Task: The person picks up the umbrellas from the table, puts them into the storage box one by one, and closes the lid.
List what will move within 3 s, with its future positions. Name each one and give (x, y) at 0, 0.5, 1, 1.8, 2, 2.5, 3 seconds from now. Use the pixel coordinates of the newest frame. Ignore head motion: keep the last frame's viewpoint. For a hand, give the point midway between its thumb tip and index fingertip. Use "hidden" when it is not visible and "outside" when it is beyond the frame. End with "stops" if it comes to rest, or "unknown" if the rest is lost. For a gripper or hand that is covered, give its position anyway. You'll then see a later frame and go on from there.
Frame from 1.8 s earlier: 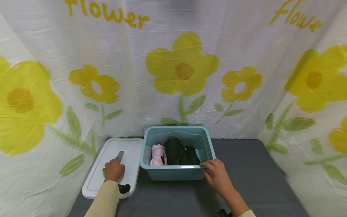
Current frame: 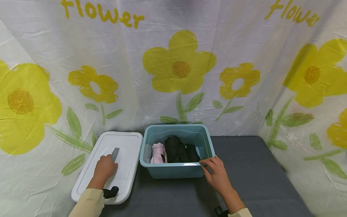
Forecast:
white storage box lid with gray handle: (110, 163) (107, 161) (105, 157) (123, 157) (126, 158) (136, 155) hidden
left hand: (110, 161) (107, 158) (106, 154) (121, 151) (125, 151) (133, 150) unknown

